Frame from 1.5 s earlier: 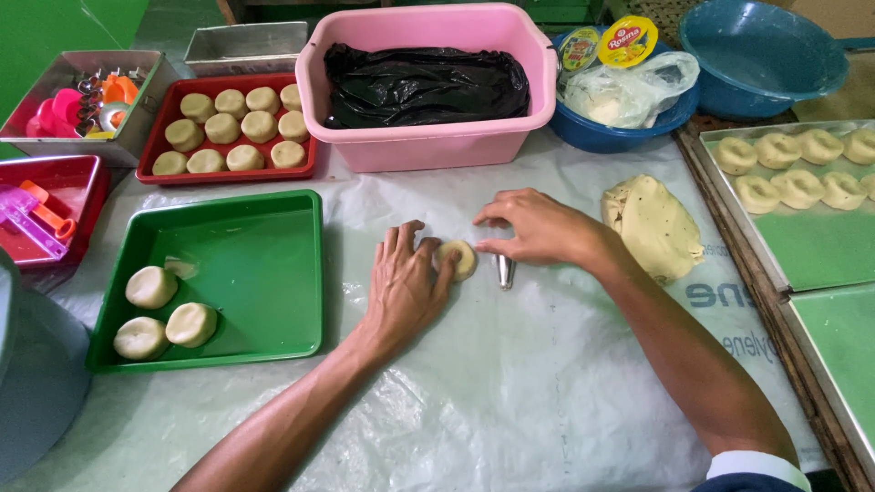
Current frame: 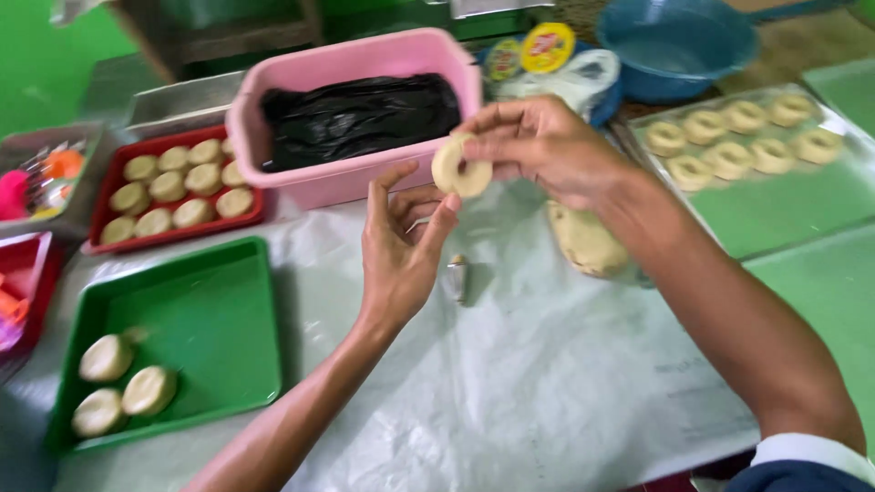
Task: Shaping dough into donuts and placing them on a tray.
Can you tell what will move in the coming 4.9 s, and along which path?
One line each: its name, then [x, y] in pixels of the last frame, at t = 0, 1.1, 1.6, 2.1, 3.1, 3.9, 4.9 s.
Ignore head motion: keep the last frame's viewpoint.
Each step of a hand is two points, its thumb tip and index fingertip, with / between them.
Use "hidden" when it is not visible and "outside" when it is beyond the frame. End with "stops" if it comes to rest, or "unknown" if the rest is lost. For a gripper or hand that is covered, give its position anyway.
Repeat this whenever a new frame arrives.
pale dough donut: [462, 165] [729, 216] stops
pale dough donut: [149, 391] [149, 391] [149, 391] [149, 391] [149, 391] [167, 398] [387, 246]
left hand: [452, 201]/[414, 164] [746, 296]/[749, 253] [732, 334]/[740, 281] [560, 374]/[568, 337] [349, 315]/[345, 322] [340, 323]/[336, 301] [365, 311]/[344, 270]
right hand: [469, 146]/[462, 132] [735, 197]/[735, 193] [770, 178]/[758, 178] [582, 225]/[578, 219] [164, 380]/[161, 364] [164, 396]/[169, 379] [390, 244]/[381, 223]

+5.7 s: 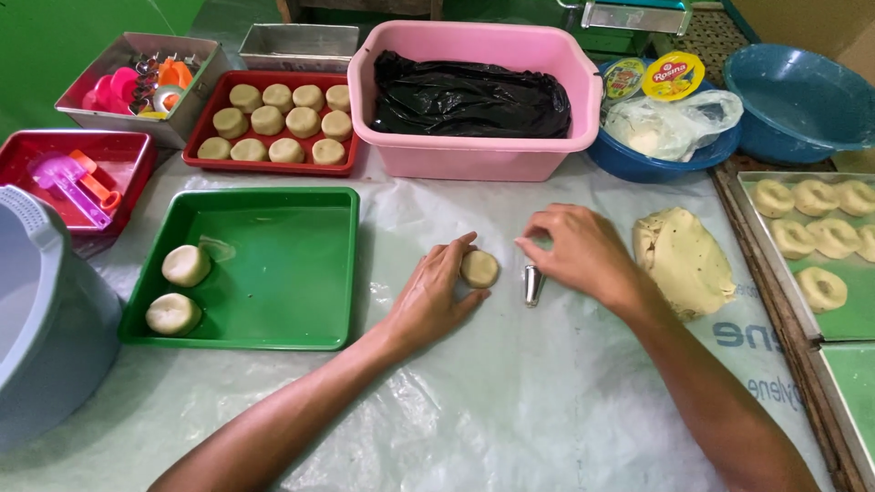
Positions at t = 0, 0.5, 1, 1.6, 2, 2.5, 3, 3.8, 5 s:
metal piping nozzle: [532, 282] [537, 292] [528, 242] [488, 243] [490, 246] [493, 251] stops
left hand: [480, 296]/[475, 234] [484, 289]/[478, 227] [483, 281]/[478, 221] [487, 282]/[467, 217] [487, 283]/[470, 221] stops
right hand: [527, 241]/[530, 240] [522, 288]/[541, 275] [529, 251]/[526, 228] [492, 247]/[484, 231] [494, 253]/[489, 239] [504, 254]/[485, 247] [491, 255]/[486, 251] [497, 258]/[485, 251] [496, 263]/[496, 255]

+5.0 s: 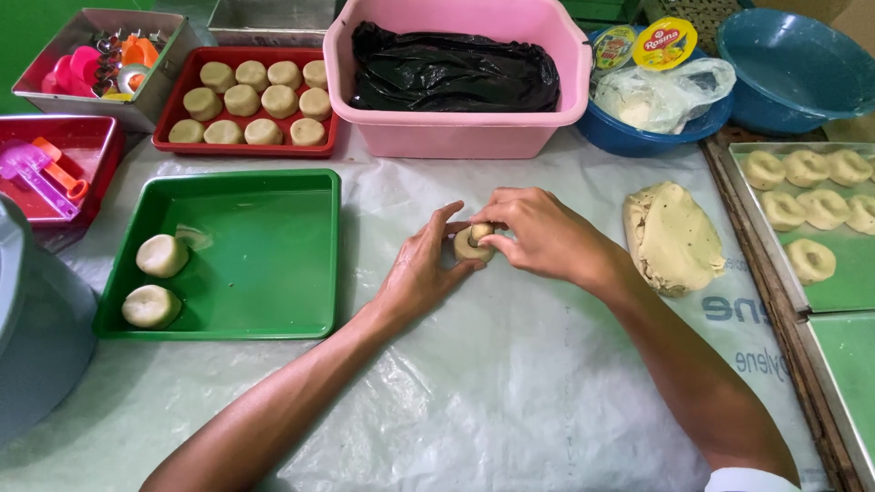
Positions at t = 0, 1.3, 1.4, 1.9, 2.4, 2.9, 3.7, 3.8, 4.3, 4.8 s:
metal piping nozzle: [480, 235] [482, 230] [476, 233] [476, 231] [473, 231] [514, 195] [514, 201] [514, 200] [517, 236] [511, 258]
left hand: [477, 269]/[463, 203] [478, 269]/[464, 203] [478, 269]/[464, 203] [479, 268]/[463, 199] [477, 269]/[464, 197] [486, 271]/[484, 209] [479, 273]/[490, 218] [478, 274]/[487, 221] stops
right hand: [487, 243]/[486, 234] [475, 242]/[484, 225] [482, 244]/[479, 228] [473, 241]/[493, 226] [473, 244]/[482, 222] [515, 206]/[523, 184] [514, 210]/[524, 190] [515, 212]/[523, 191] [518, 236]/[533, 235] [517, 250]/[525, 254]

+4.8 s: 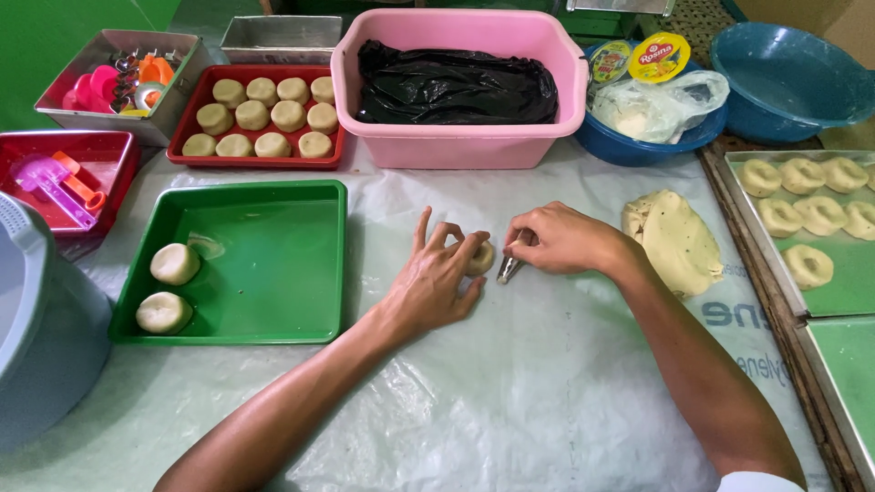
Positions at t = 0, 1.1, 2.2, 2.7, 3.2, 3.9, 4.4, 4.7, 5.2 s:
pale dough donut: [479, 257] [482, 260] outside [849, 262] [838, 270] stops
left hand: [478, 278]/[488, 232] [479, 265]/[463, 227] [485, 288]/[472, 247] [481, 290]/[475, 250] [492, 294]/[477, 248] [480, 322]/[476, 275] [490, 306]/[490, 272] [489, 313]/[492, 271] [492, 328]/[488, 274]
right hand: [517, 254]/[524, 258] [491, 263]/[486, 252] outside [867, 251]/[853, 247] [869, 195]/[856, 185] [331, 267]/[329, 265] [180, 307]/[174, 263] [163, 295]/[163, 253] [155, 302]/[175, 249]

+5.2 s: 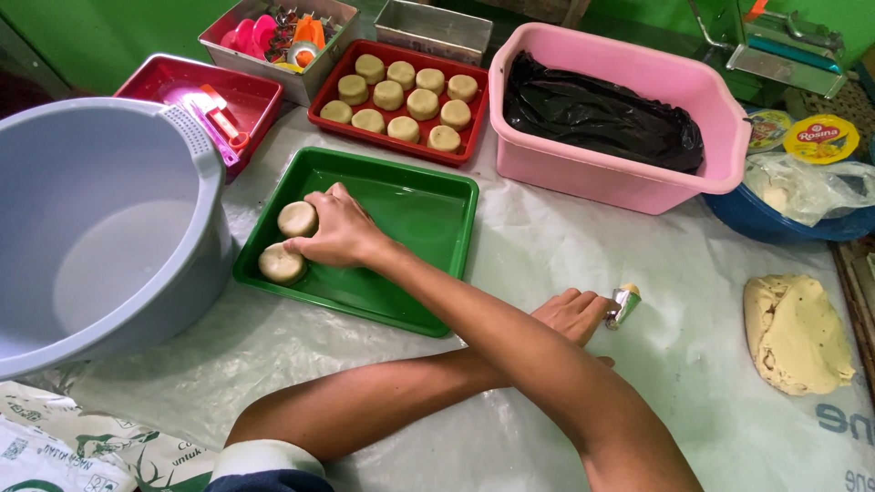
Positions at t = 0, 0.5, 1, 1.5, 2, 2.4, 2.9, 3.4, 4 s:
round pale dough piece: [298, 219] [295, 226] [338, 251] [605, 252] [590, 283] stops
metal piping nozzle: [622, 305] [622, 305] [622, 305] [622, 305] [622, 305] [626, 304] [637, 292] [622, 270] [604, 269]
left hand: [604, 365]/[609, 310] [605, 367]/[613, 311] [600, 357]/[602, 319] [585, 291]/[571, 234] [595, 312]/[598, 260] [587, 310]/[587, 266] [592, 311]/[587, 267] [599, 311]/[588, 269] [600, 310]/[589, 272]
right hand: [287, 250]/[308, 204] [297, 244]/[298, 201] [334, 264]/[329, 233] [611, 250]/[608, 229] [608, 274]/[596, 251] [638, 290]/[647, 282] [651, 296]/[647, 277] [637, 282]/[627, 260] [622, 279]/[615, 265]

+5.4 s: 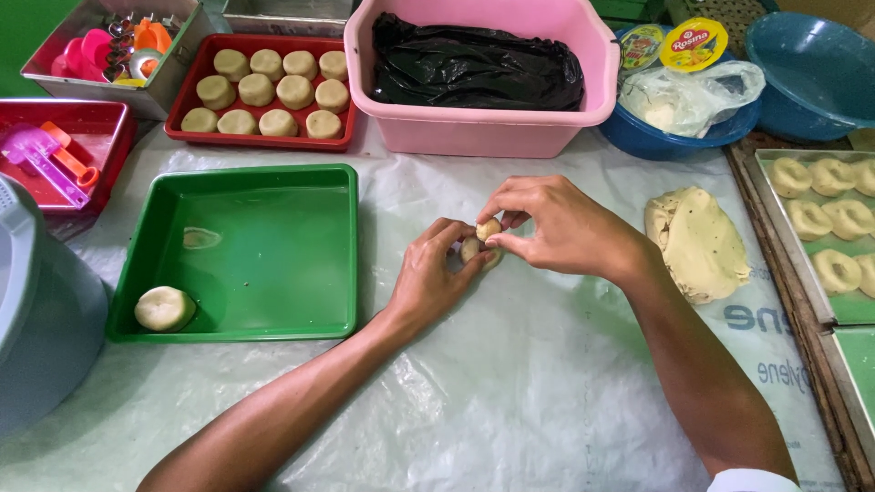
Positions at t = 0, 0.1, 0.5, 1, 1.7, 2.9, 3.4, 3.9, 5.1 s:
right hand: [496, 239]/[491, 232] [496, 239]/[494, 231] [501, 233]/[496, 226] [499, 244]/[484, 237] [502, 250]/[484, 244] [487, 236]/[508, 238] [510, 253]/[498, 252] [489, 248]/[504, 250] [484, 255]/[480, 224]

